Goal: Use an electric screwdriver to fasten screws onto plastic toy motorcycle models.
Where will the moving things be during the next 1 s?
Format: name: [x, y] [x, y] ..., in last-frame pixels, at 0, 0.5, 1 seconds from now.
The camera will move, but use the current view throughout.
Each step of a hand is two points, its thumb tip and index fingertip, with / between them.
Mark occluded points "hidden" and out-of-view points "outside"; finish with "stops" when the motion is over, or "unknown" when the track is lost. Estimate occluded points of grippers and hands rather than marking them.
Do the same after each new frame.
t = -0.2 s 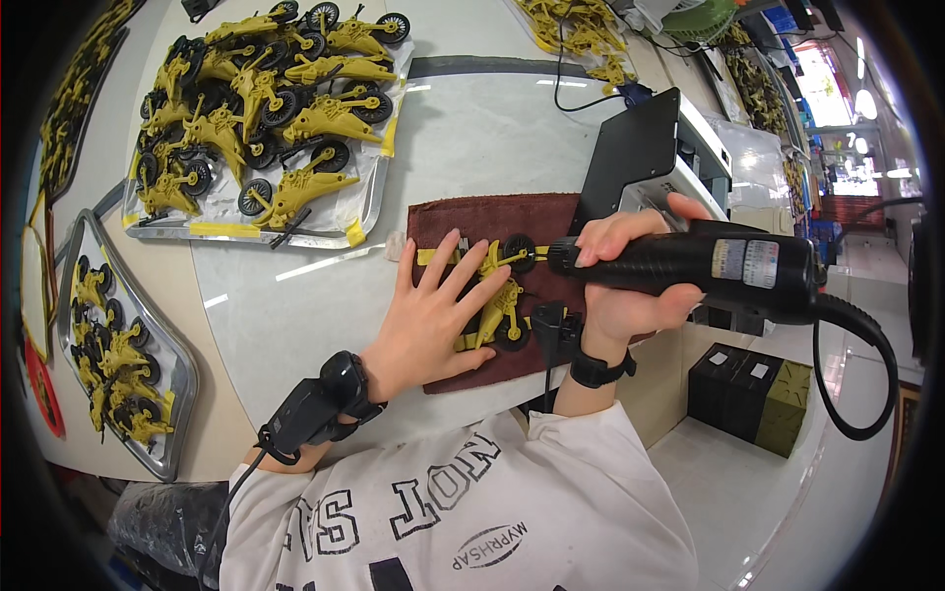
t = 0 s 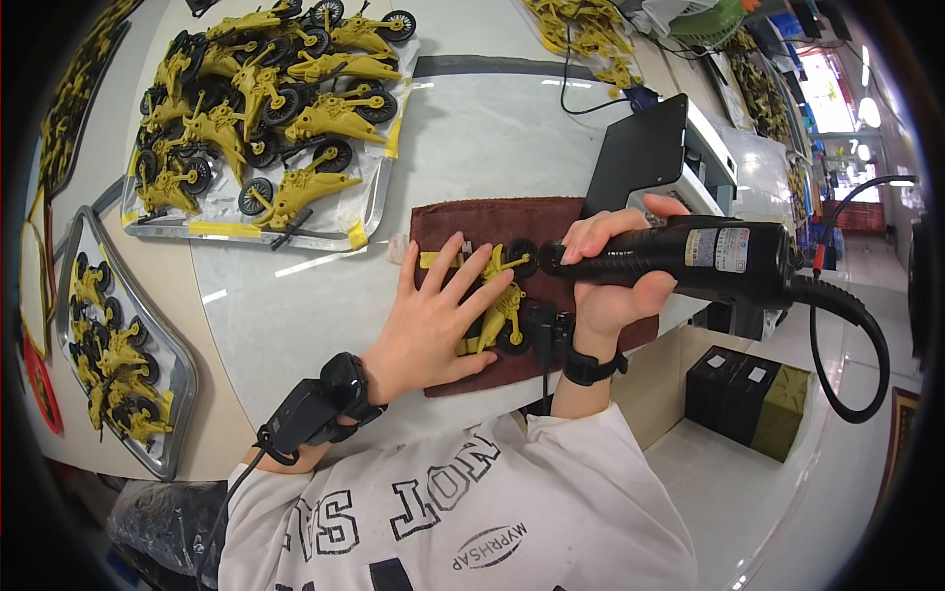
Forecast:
black electric screwdriver: [676, 260] [692, 263] [748, 298]
right hand: [674, 291]/[650, 190] [661, 297]/[654, 210] [772, 311]/[749, 249]

